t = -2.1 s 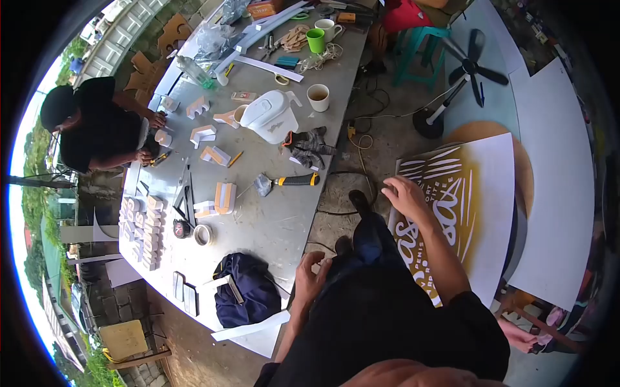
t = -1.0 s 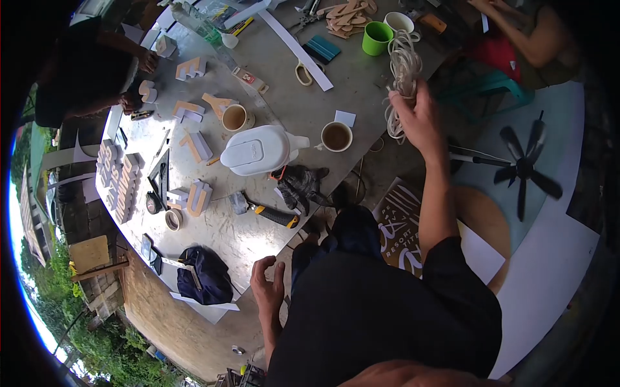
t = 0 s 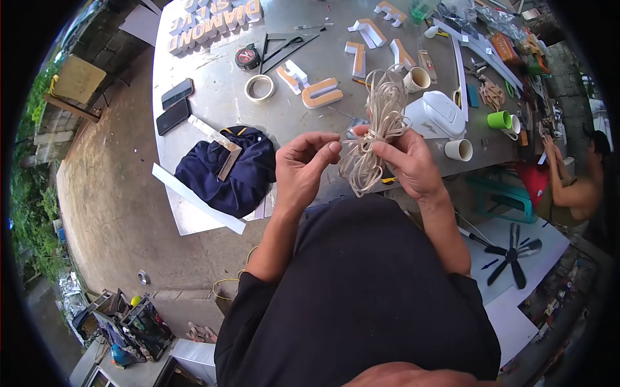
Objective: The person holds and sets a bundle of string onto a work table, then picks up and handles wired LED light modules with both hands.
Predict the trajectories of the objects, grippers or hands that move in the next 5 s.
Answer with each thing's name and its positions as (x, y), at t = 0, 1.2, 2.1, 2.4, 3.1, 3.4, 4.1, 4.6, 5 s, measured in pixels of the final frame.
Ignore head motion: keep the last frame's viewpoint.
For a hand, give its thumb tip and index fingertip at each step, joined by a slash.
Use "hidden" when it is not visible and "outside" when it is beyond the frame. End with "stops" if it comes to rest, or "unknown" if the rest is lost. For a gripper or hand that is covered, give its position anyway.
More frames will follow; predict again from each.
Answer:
bundle of beige string: (376, 134) (309, 119) (298, 103) (306, 97) (307, 32) stops
left hand: (337, 146)/(336, 138) (305, 135)/(296, 115) (298, 112)/(295, 96) (297, 99)/(298, 89) (310, 28)/(295, 25) (309, 54)/(300, 52) (331, 144)/(327, 143) (344, 160)/(343, 157) (351, 172)/(346, 166)
right hand: (375, 140)/(368, 123) (311, 130)/(314, 115) (302, 99)/(304, 93) (309, 90)/(311, 85) (324, 141)/(328, 134) (328, 86)/(322, 86) (93, 211)/(103, 209) (138, 267)/(139, 258) (159, 279)/(156, 269)

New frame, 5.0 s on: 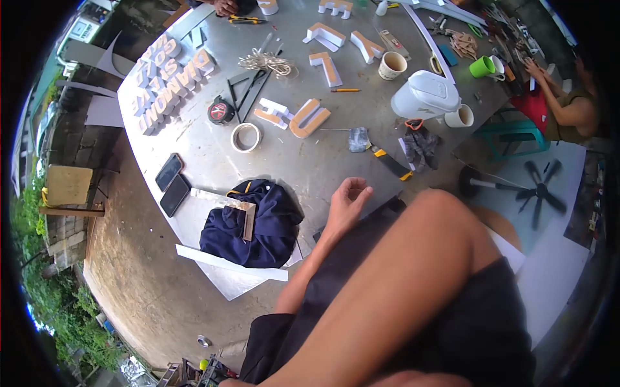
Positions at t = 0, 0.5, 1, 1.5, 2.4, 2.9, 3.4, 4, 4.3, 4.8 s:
left hand: (369, 189)/(362, 184) (336, 191)/(330, 188) (340, 189)/(333, 186) (352, 206)/(325, 182) (358, 282)/(346, 270) (321, 340)/(324, 343) (279, 337)/(278, 334) (184, 321)/(186, 320) (167, 289)/(168, 285) (159, 280)/(161, 280)
right hand: (239, 375)/(232, 368) (344, 323)/(316, 288) (347, 319)/(320, 283) (369, 210)/(361, 185) (367, 213)/(361, 185) (303, 287)/(298, 272) (233, 316)/(227, 306) (189, 301)/(182, 290) (179, 280)/(179, 268) (160, 241)/(164, 230)

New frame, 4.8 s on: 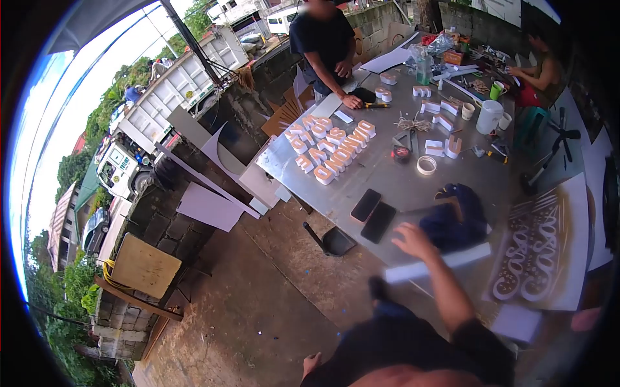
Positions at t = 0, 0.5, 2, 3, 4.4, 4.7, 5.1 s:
left hand: (321, 354)/(317, 358) (310, 290)/(305, 292) (352, 195)/(349, 189) stops
right hand: (393, 244)/(395, 233) (384, 182)/(388, 178) stops

